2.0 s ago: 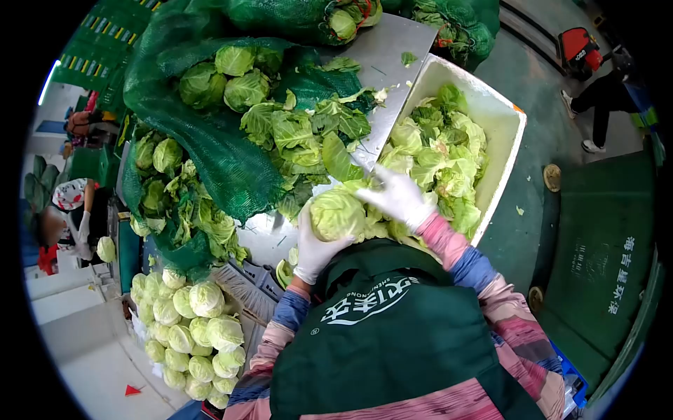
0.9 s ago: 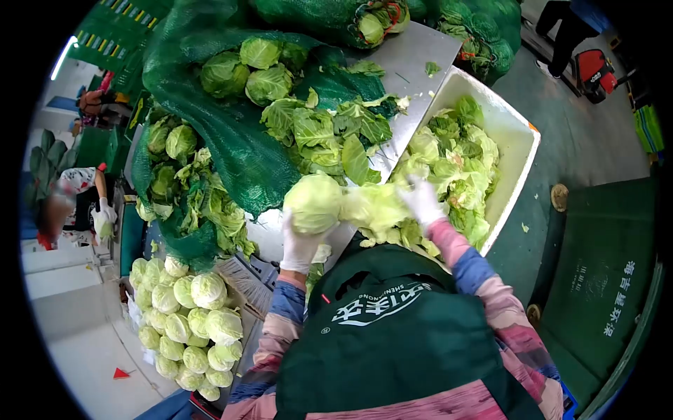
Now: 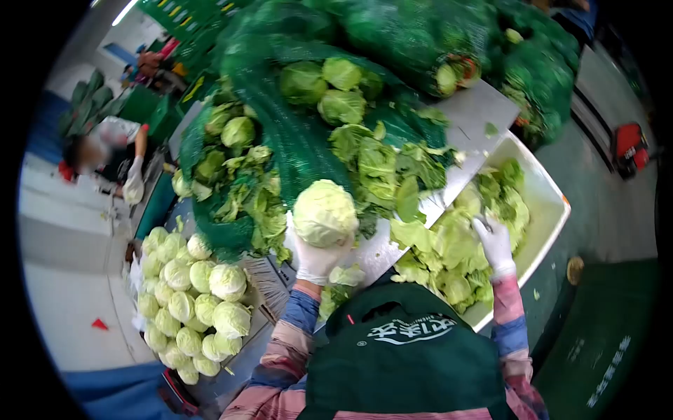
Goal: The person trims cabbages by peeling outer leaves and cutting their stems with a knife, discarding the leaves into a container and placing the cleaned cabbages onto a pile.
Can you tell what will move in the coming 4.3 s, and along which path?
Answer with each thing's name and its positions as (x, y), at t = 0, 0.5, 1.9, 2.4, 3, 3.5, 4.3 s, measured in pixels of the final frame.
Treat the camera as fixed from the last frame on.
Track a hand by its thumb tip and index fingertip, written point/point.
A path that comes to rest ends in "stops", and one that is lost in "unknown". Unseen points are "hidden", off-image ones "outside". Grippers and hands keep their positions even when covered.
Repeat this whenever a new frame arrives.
knife: (484, 218) (435, 244) (473, 230) (423, 194) (466, 167) (476, 204) hidden
pale green cabbage: (324, 213) (184, 239) hidden hidden hidden hidden hidden
round cabbage: (303, 83) (303, 83) (301, 96) (406, 206) (414, 216) stops
left hand: (296, 216)/(325, 200) (168, 247)/(176, 238) (273, 114)/(293, 112) (406, 211)/(400, 190) (412, 233)/(389, 185) (424, 227)/(392, 191) (424, 218)/(399, 191)
right hand: (475, 222)/(475, 217) (428, 248)/(430, 244) (462, 233)/(470, 226) (423, 223)/(434, 178) (460, 203)/(468, 194) (474, 228)/(479, 214) (444, 226)/(445, 217)

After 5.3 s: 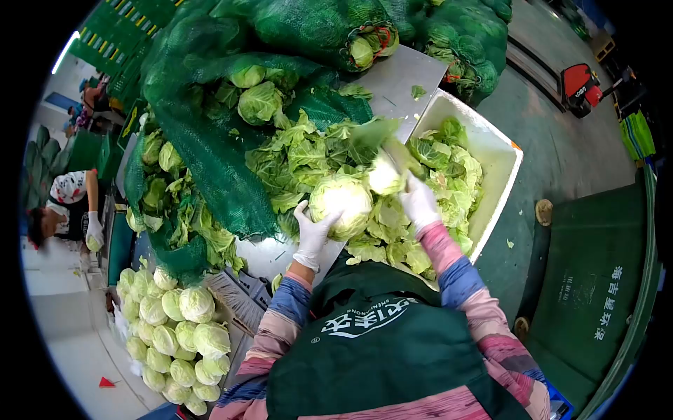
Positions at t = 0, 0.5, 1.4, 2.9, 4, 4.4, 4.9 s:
knife: (397, 166) (373, 178) hidden (349, 171) (383, 171) (391, 172) (387, 178)
round cabbage: (341, 206) (344, 200) (347, 202) (336, 203) (363, 188) (349, 197) (332, 205)
left hand: (339, 211)/(311, 201) (340, 199)/(321, 185) (344, 198)/(323, 182) (315, 203)/(305, 194) (370, 208)/(345, 166) (341, 221)/(322, 179) (342, 220)/(306, 193)
right hand: (401, 190)/(402, 171) (373, 190)/(377, 168) (360, 190)/(360, 169) (352, 198)/(360, 176) (385, 175)/(391, 175) (386, 178)/(393, 174) (385, 187)/(393, 182)

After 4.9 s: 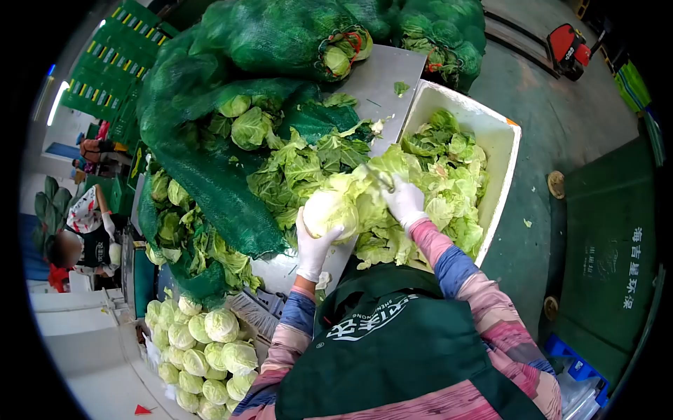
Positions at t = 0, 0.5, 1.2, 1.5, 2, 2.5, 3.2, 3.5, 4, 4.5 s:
knife: (381, 180) (377, 170) (367, 177) (363, 177) (357, 179) (343, 178) (349, 202) (358, 205) (358, 191) (367, 182)
round cabbage: (330, 215) (340, 211) (339, 226) (328, 227) (327, 223) (317, 222) (349, 213) (349, 216) stops
left hand: (340, 228)/(305, 207) (357, 232)/(311, 203) (344, 256)/(311, 210) (334, 256)/(299, 214) (339, 241)/(304, 209) (317, 232)/(297, 204) (364, 227)/(326, 199) (361, 229)/(324, 201) (357, 230)/(325, 200) (348, 226)/(325, 201)
right hand: (380, 189)/(388, 183) (364, 193)/(378, 164) (363, 184)/(368, 179) (342, 204)/(359, 175) (358, 195)/(367, 186) (346, 196)/(356, 189) (362, 212)/(366, 186) (369, 207)/(370, 181) (350, 196)/(357, 193) (360, 193)/(367, 183)

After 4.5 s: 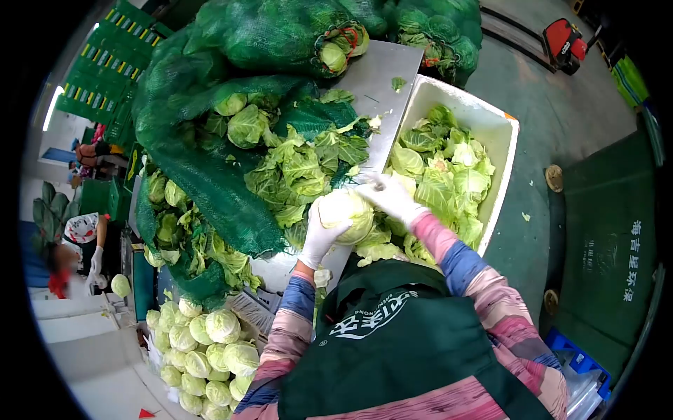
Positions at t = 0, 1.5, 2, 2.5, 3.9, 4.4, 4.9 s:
knife: (367, 178) (353, 187) (354, 183) (334, 186) (396, 172) (407, 181) (406, 197)
round cabbage: (346, 216) (330, 215) (336, 208) (334, 195) (326, 217) (283, 220) (177, 293)
left hand: (348, 222)/(324, 198) (304, 218)/(337, 208) (316, 223)/(359, 230) (350, 211)/(307, 180) (336, 246)/(302, 205) (254, 236)/(278, 213) (169, 304)/(170, 289)
right hand: (360, 189)/(366, 179) (356, 216)/(361, 212) (345, 198)/(351, 192) (344, 196)/(350, 170) (393, 191)/(400, 188) (403, 198)/(407, 191) (400, 205)/(401, 203)

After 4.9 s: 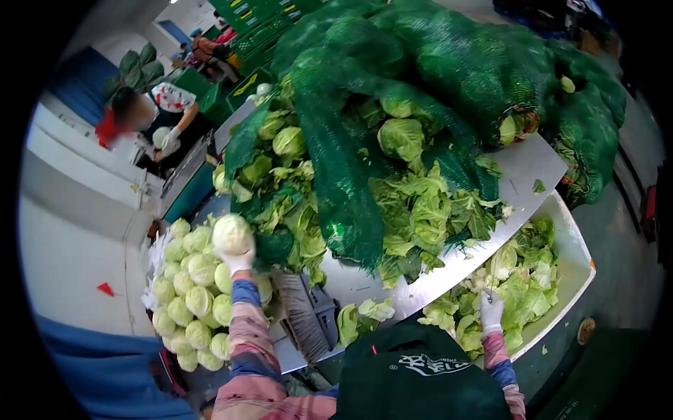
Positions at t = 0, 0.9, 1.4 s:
knife: (490, 288) (458, 267) (490, 248)
leafy green cabbage: (401, 140) (400, 137) (445, 203)
left hand: (217, 240)/(227, 227) (410, 123)/(376, 141) (446, 228)/(425, 172)
right hand: (482, 292)/(482, 289) (453, 290)/(463, 278) (486, 265)/(490, 259)

